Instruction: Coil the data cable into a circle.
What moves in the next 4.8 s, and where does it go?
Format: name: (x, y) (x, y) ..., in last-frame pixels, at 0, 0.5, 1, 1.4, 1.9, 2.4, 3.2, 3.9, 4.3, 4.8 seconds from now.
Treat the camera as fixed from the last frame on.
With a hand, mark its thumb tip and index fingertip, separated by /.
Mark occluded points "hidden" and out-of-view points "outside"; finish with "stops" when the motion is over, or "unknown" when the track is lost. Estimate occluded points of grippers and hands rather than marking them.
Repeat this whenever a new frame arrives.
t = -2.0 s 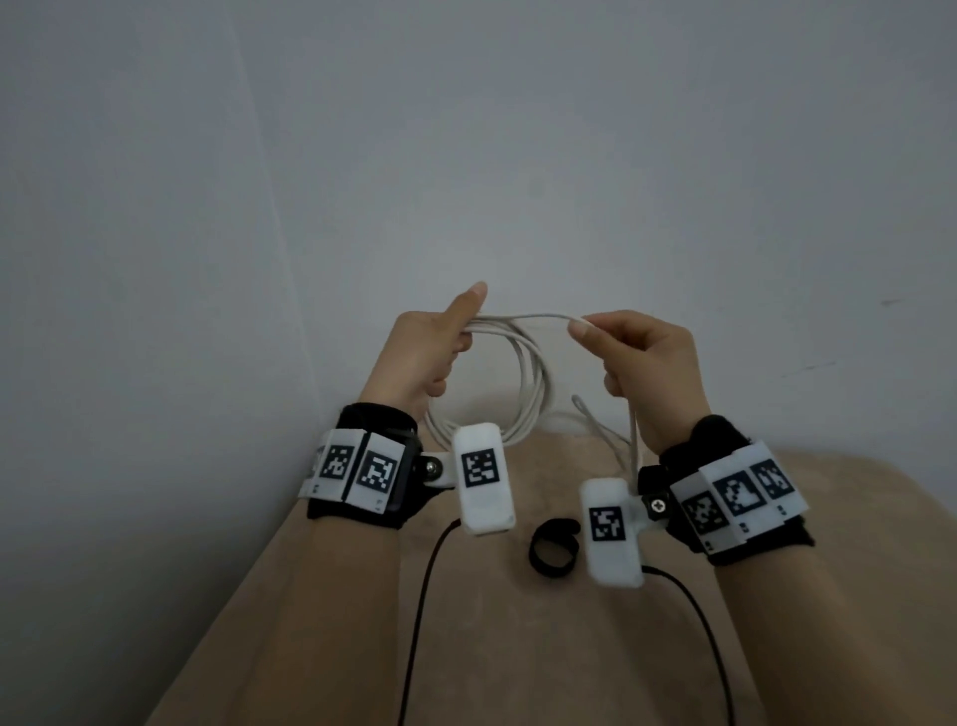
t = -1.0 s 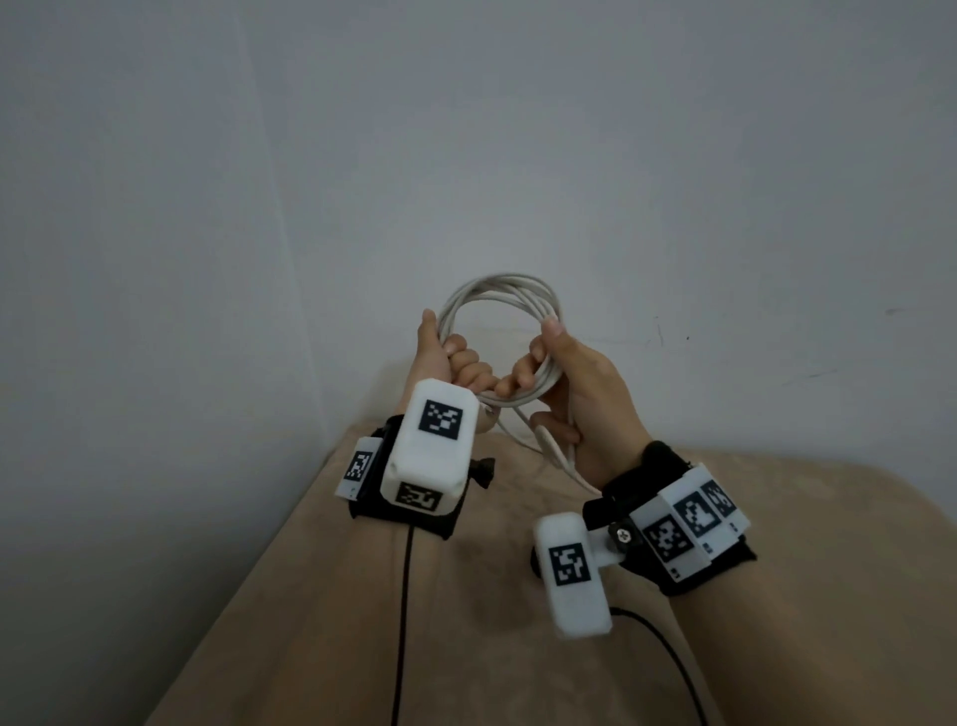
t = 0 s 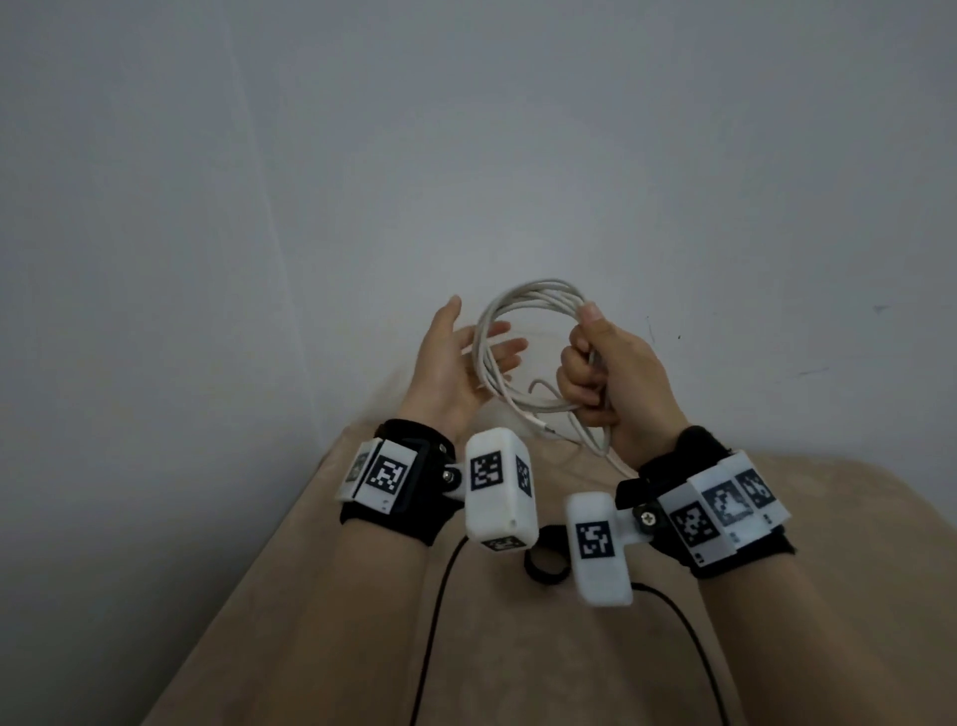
white data cable: (534, 350) (520, 419) (503, 379) (485, 369) (492, 374) (504, 359) (530, 378) (540, 369) (548, 373) (549, 403)
left hand: (465, 300)/(516, 333) (551, 318)/(516, 386) (478, 292)/(462, 339) (447, 293)/(420, 338) (455, 301)/(440, 343) (452, 306)/(440, 349) (480, 294)/(506, 355) (509, 293)/(487, 344) (508, 295)/(489, 348) (508, 291)/(518, 305)
right hand: (587, 301)/(595, 349) (528, 355)/(543, 397) (557, 348)/(554, 351) (585, 324)/(589, 355) (588, 320)/(556, 351) (515, 357)/(532, 342) (555, 339)/(592, 382) (553, 329)/(578, 354) (604, 288)/(584, 350) (556, 323)/(594, 376)

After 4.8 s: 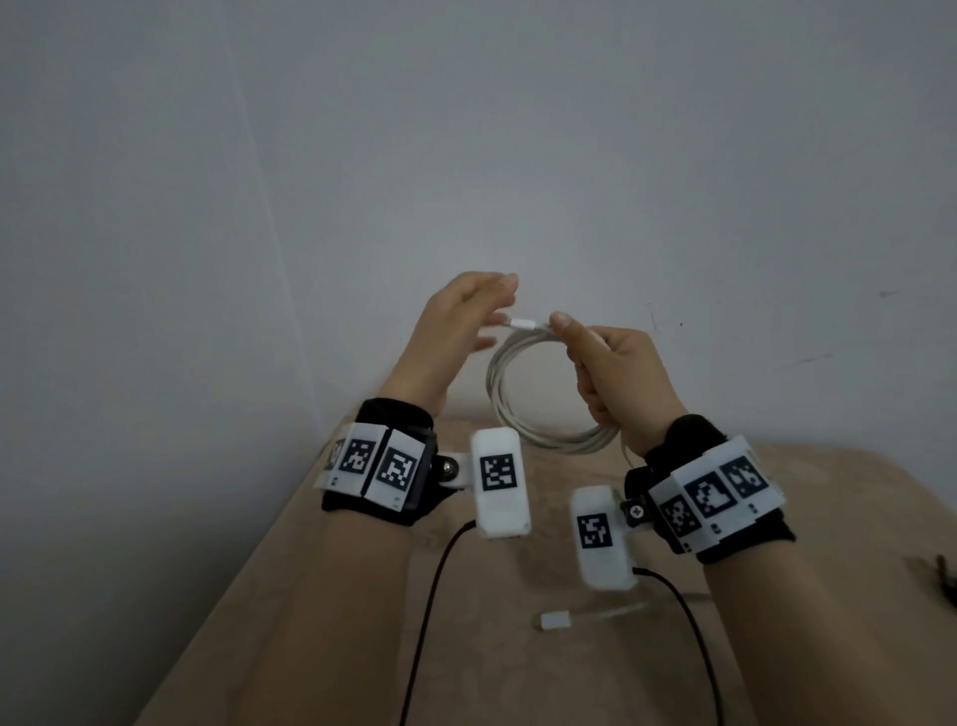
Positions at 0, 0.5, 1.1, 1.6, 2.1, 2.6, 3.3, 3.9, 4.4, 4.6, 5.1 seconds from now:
white data cable: (550, 389) (553, 425) (531, 394) (509, 363) (511, 332) (490, 300) (546, 329) (544, 405) (519, 367) (514, 368) (506, 346)
left hand: (508, 276)/(519, 291) (612, 351)/(581, 372) (563, 340)/(524, 371) (514, 289)/(494, 328) (463, 255)/(440, 315) (416, 263)/(432, 324) (487, 317)/(513, 352) (551, 337)/(531, 375) (524, 320)/(486, 338) (512, 312)/(477, 331) (496, 286)/(453, 320)
right hand: (558, 309)/(596, 362) (561, 363)/(552, 391) (577, 307)/(563, 357) (591, 292)/(591, 318) (580, 292)/(561, 322) (562, 298)/(508, 326) (602, 298)/(577, 332) (563, 325)/(571, 374) (580, 331)/(569, 362) (601, 322)/(593, 341) (649, 276)/(638, 304)

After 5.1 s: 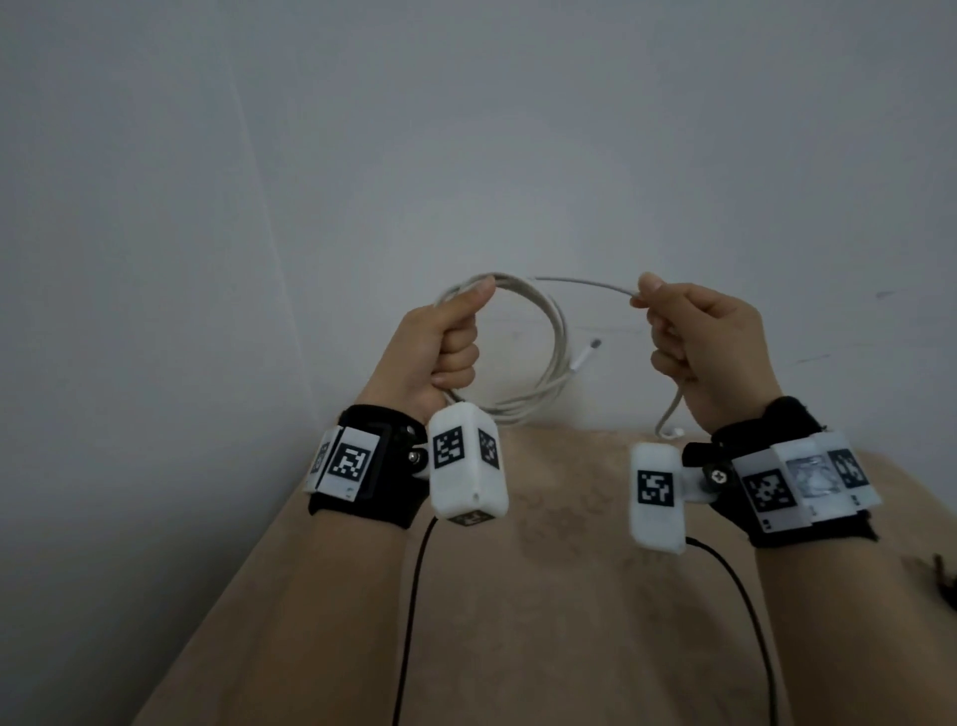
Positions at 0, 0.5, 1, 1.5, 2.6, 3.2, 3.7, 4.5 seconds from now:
white data cable: (504, 347) (495, 310) (493, 306) (560, 316) (552, 435) (515, 397) (499, 356) (531, 335)
left hand: (493, 287)/(450, 322) (447, 259)/(426, 319) (434, 273)/(431, 334) (520, 329)/(525, 344) (530, 387)/(528, 349) (519, 365)/(510, 369) (472, 314)/(476, 340) (498, 304)/(505, 325)
right hand: (646, 277)/(636, 305) (593, 280)/(560, 307) (511, 328)/(514, 338) (587, 312)/(580, 318) (537, 404)/(552, 400) (556, 357)/(553, 383) (552, 328)/(540, 368) (587, 291)/(570, 327)

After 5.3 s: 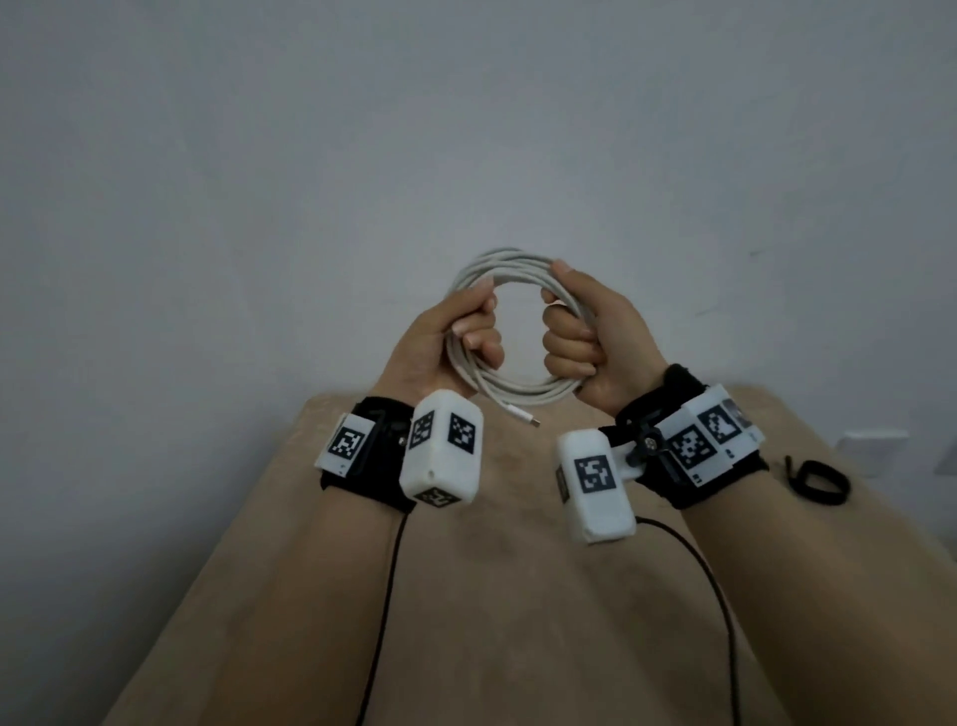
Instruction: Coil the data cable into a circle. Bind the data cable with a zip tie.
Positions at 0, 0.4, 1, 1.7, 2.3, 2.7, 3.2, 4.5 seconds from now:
white data cable: (519, 328) (656, 388) (733, 414) (648, 415) (522, 407) (511, 425) (522, 425) (534, 462)
black velcro cable tie: (818, 481) (818, 481) (818, 481) (735, 413) (575, 384) (546, 416) (561, 412) (560, 416)
left hand: (496, 282)/(491, 305) (600, 267)/(616, 363) (682, 296)/(657, 372) (617, 310)/(580, 376) (494, 329)/(465, 380) (481, 359)/(460, 405) (494, 362)/(495, 374) (558, 416)/(554, 409)
right hand: (557, 258)/(553, 298) (688, 310)/(699, 356) (880, 396)/(848, 409) (757, 411)/(750, 433) (582, 356)/(557, 398) (540, 385)/(539, 418) (552, 393)/(552, 410) (558, 381)/(515, 405)

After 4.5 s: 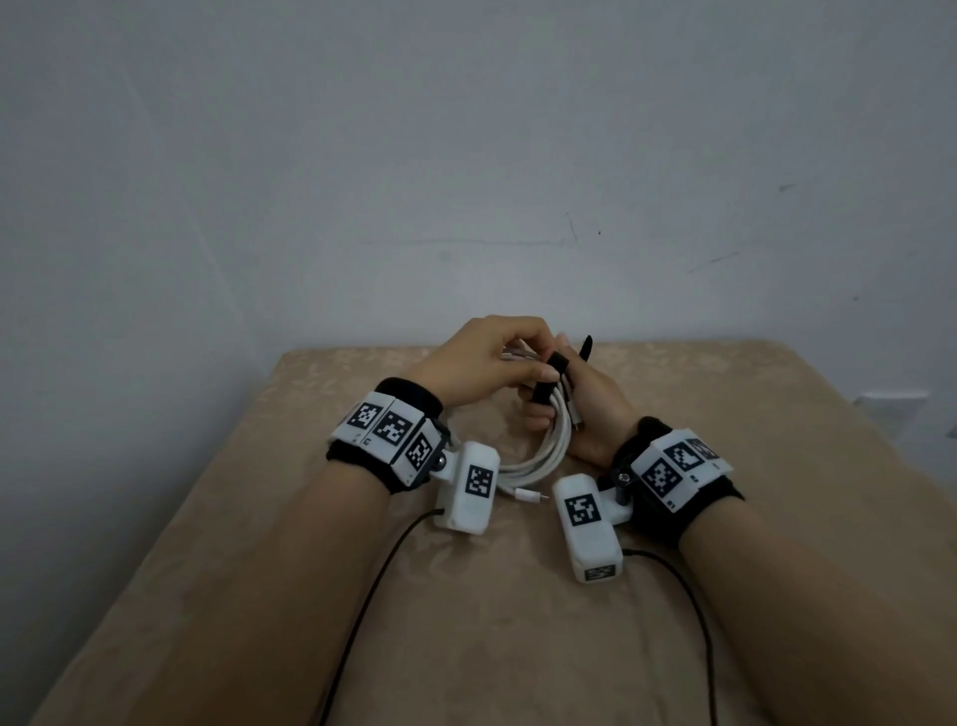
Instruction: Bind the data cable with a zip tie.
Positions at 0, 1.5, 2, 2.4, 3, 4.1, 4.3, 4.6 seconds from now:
white data cable: (526, 419) (503, 409) (511, 418) (509, 418) (509, 416) (510, 421) (509, 420) (494, 417)
black velcro cable tie: (556, 370) (535, 349) (545, 343) (544, 341) (555, 338) (541, 342) (537, 344) (513, 355)
left hand: (554, 369)/(550, 361) (525, 339)/(516, 347) (534, 361)/(524, 364) (539, 363)/(527, 349) (549, 359)/(547, 353) (540, 360)/(527, 349) (535, 362)/(531, 354) (511, 352)/(506, 349)
right hand: (555, 331)/(506, 357) (541, 346)/(518, 358) (545, 345)/(534, 354) (543, 342)/(532, 352) (553, 339)/(545, 354) (539, 347)/(531, 353) (536, 350)/(529, 353) (520, 367)/(517, 343)

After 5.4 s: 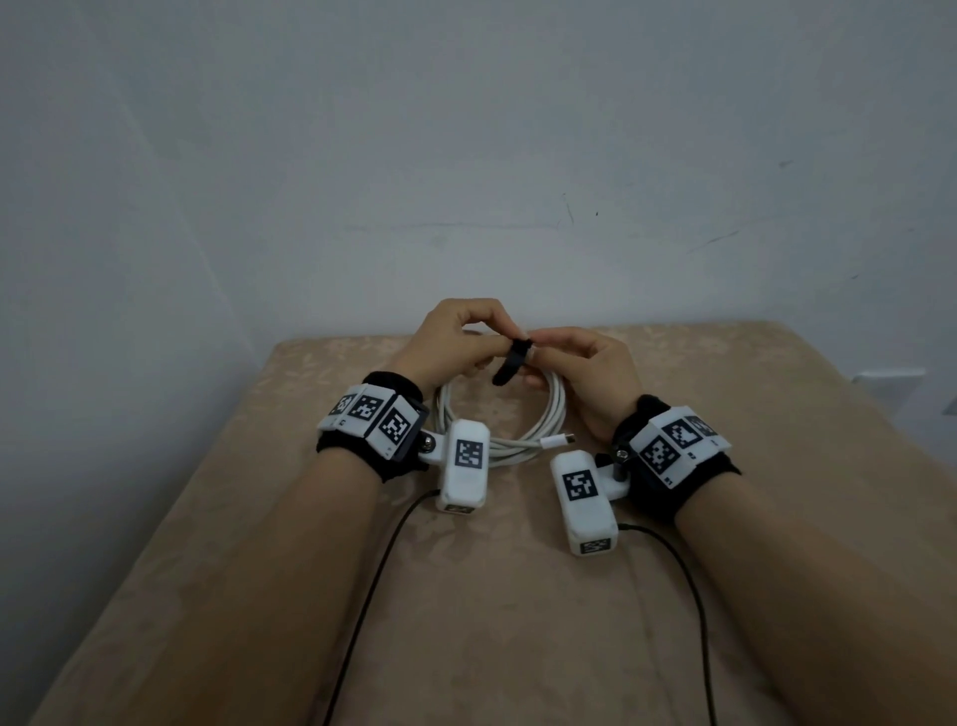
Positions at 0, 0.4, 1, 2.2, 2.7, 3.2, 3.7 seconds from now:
left hand: (513, 342)/(520, 341) (528, 345)/(526, 343) (524, 341)/(525, 325) (531, 349)/(539, 329) (522, 346)/(518, 337) (520, 342)/(512, 343) (494, 349)/(492, 326)
right hand: (528, 353)/(528, 343) (527, 353)/(527, 342) (549, 334)/(522, 345) (536, 349)/(533, 326) (538, 350)/(523, 345) (527, 362)/(523, 348) (531, 350)/(525, 336)

